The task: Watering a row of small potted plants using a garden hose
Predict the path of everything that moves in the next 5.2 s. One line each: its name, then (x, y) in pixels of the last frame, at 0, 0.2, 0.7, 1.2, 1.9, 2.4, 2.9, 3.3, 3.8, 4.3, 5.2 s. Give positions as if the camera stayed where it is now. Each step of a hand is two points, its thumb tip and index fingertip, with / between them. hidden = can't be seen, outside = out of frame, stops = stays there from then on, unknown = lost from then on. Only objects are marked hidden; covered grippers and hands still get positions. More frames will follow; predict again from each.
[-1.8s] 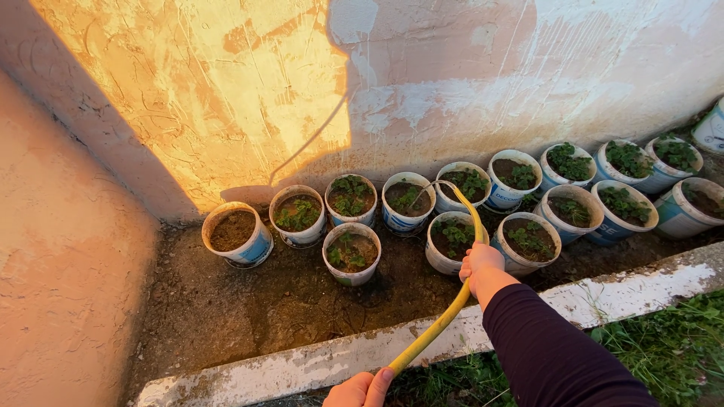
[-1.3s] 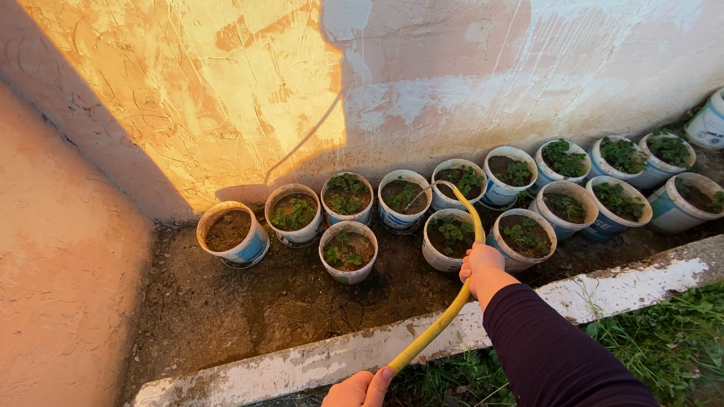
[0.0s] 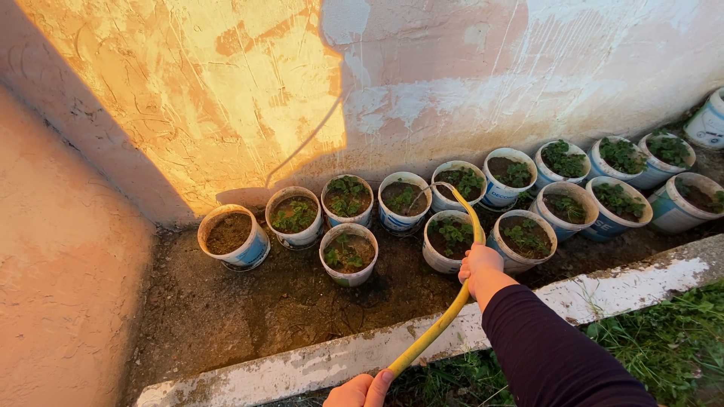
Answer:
yellow garden hose: (456, 308) (456, 308) (455, 306) (458, 310) (476, 339) (477, 341) (474, 343) (473, 345) (477, 352) (481, 353) (484, 355)
left hand: (389, 367)/(376, 404) (389, 367)/(375, 404) (387, 368)/(375, 404) (389, 370)/(376, 406) (403, 380)/outside (403, 384)/outside (401, 385)/outside (397, 384)/outside (401, 386)/outside (404, 388)/outside (406, 391)/outside
right hand: (477, 244)/(468, 253) (477, 244)/(467, 253) (476, 241)/(465, 251) (477, 248)/(468, 256) (497, 289)/(486, 290) (498, 291)/(487, 294) (499, 290)/(487, 295) (499, 291)/(487, 295) (504, 298)/(490, 303) (505, 303)/(493, 306) (508, 302)/(495, 306)

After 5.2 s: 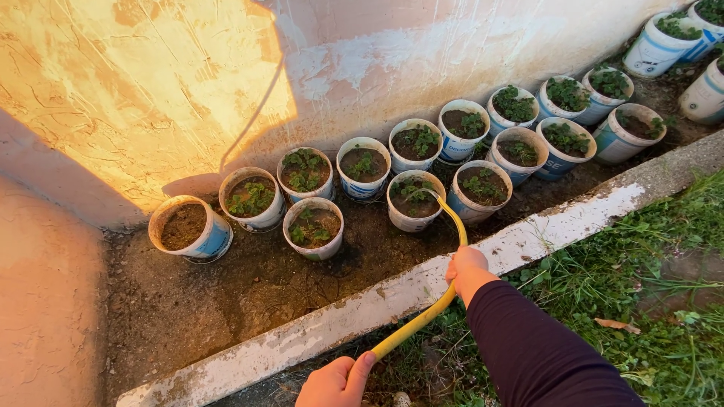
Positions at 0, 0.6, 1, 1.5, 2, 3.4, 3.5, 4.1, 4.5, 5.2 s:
yellow garden hose: (443, 302) (444, 302) (446, 303) (446, 297) (447, 304) (478, 264) (477, 262) (476, 263) (477, 263) (470, 261)
left hand: (371, 349)/(357, 386) (371, 350)/(356, 386) (374, 347)/(360, 383) (373, 345)/(359, 380) (375, 347)/(364, 383) (423, 313)/(409, 346) (423, 312)/(410, 345) (424, 317)/(412, 351) stops
right hand: (464, 249)/(453, 254) (463, 248)/(453, 251) (466, 259)/(458, 250) (463, 246)/(455, 250) (467, 257)/(458, 255) (492, 216)/(490, 220) (491, 211)/(484, 217) (488, 207)/(479, 216) (490, 209)/(480, 215) (480, 205)/(471, 213)

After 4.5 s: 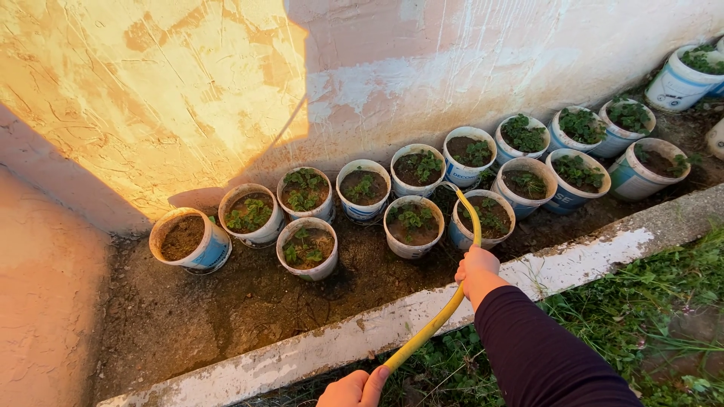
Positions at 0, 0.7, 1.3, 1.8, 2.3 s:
yellow garden hose: (451, 305) (445, 302) (453, 308) (458, 327) (434, 371)
left hand: (387, 362)/(370, 398) (384, 362)/(371, 398) (388, 368)/(371, 404) (388, 380)/outside outside
right hand: (474, 246)/(463, 252) (464, 241)/(454, 249) (475, 247)/(463, 255) (485, 273)/(474, 270) (459, 302)/(454, 304)

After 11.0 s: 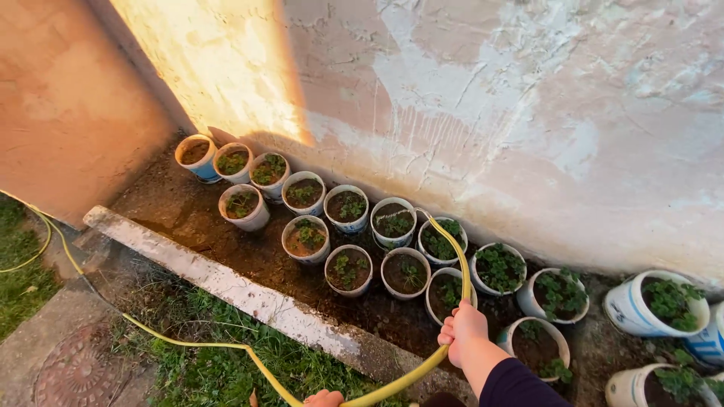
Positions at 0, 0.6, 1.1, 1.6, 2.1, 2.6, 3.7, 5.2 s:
yellow garden hose: (440, 354) (428, 285) (426, 259) (423, 250) stops
right hand: (463, 302)/(457, 315) (445, 230)/(437, 244) (438, 208)/(434, 220) (434, 199)/(430, 212) stops

